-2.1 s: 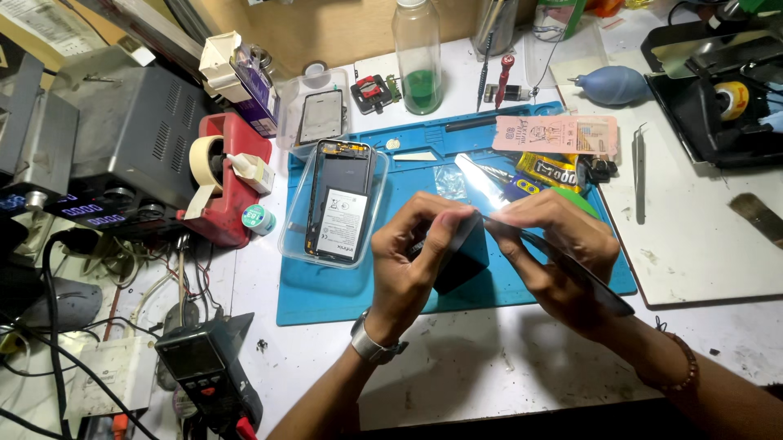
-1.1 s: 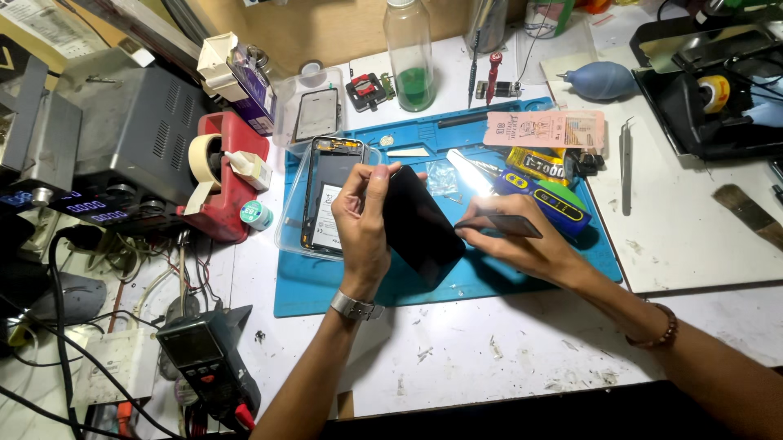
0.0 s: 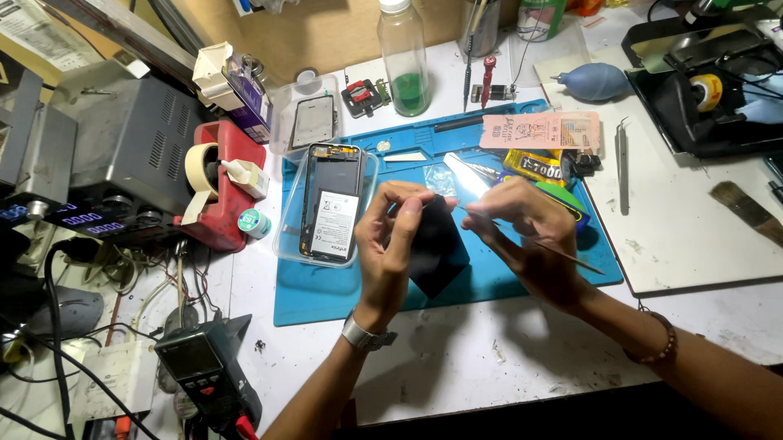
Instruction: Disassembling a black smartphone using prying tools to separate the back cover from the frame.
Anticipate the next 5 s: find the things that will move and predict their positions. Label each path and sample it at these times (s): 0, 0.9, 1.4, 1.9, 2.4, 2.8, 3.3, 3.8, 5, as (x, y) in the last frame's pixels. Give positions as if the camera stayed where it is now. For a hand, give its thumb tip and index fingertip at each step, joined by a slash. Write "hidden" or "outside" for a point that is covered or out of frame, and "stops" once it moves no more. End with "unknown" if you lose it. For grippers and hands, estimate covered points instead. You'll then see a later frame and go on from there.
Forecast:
black smartphone: (436, 244) (444, 251) (423, 239) (424, 240) (437, 246) (446, 251) (448, 255) (446, 254) (427, 247)
flat metal prying tool: (541, 246) (543, 256) (501, 227) (485, 237) (525, 210) (544, 239) (548, 251) (544, 254) (482, 243)
left hand: (414, 200)/(432, 202) (439, 216)/(453, 213) (393, 180)/(407, 188) (391, 180)/(403, 181) (404, 188)/(418, 192) (434, 207)/(446, 208) (441, 212)/(455, 209) (442, 215)/(456, 213) (389, 185)/(404, 189)
right hand: (467, 223)/(470, 209) (464, 228)/(478, 227) (450, 234)/(452, 237) (459, 263)/(470, 259) (470, 210)/(477, 215) (472, 227)/(480, 212) (473, 226)/(482, 219) (465, 222)/(474, 225) (472, 254)/(505, 263)

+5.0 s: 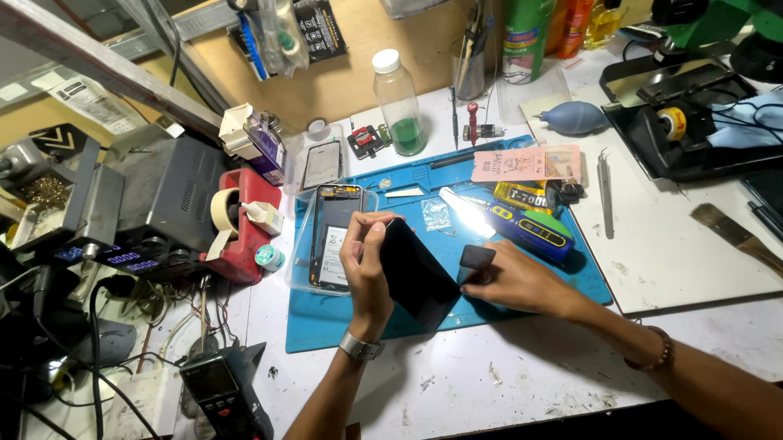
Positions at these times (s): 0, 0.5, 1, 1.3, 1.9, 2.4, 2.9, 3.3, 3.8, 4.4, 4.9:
black smartphone: (417, 274) (422, 277) (435, 279) (434, 282) (432, 280) (421, 274) (422, 274) (431, 287) stops
flat metal prying tool: (471, 269) (511, 237) (520, 265) (518, 266) (515, 268) (488, 254) (483, 257) (490, 248) (527, 258) (529, 271) (528, 277)
left hand: (381, 220)/(395, 223) (389, 226)/(405, 226) (413, 243)/(430, 241) (414, 245)/(433, 241) (421, 241)/(436, 242) (381, 220)/(394, 226) (386, 220)/(398, 221) (396, 229)/(408, 230) (429, 264)/(443, 259) (422, 264)/(443, 255) (423, 263)/(442, 252)
right hand: (463, 279)/(493, 287) (456, 239)/(459, 246) (459, 255)/(459, 249) (457, 256)/(461, 248) (456, 254)/(461, 257) (455, 272)/(460, 280) (467, 285)/(472, 287) (476, 293)/(477, 292) (464, 263)/(459, 248) (462, 273)/(461, 252) (456, 272)/(455, 254)

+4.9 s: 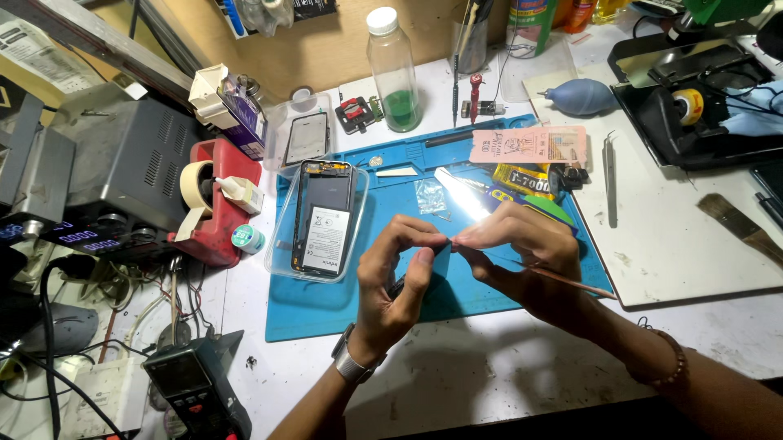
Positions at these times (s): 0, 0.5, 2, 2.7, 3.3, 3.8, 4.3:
black smartphone: (433, 276) (432, 273) (428, 271) (429, 257) (415, 258) stops
flat metal prying tool: (536, 269) (531, 274) (538, 242) (542, 253) (540, 260) (538, 266) (538, 271)
left hand: (422, 251)/(443, 239) (423, 248)/(439, 240) (420, 240)/(429, 250) (459, 249)/(422, 232) (456, 250)/(435, 233) (455, 252)/(432, 258) (454, 254)/(442, 254)
right hand: (456, 260)/(456, 241) (462, 257)/(457, 243) (474, 238)/(457, 241) (464, 249)/(466, 234) (463, 249)/(464, 243) (460, 250)/(461, 244) (463, 256)/(458, 252)

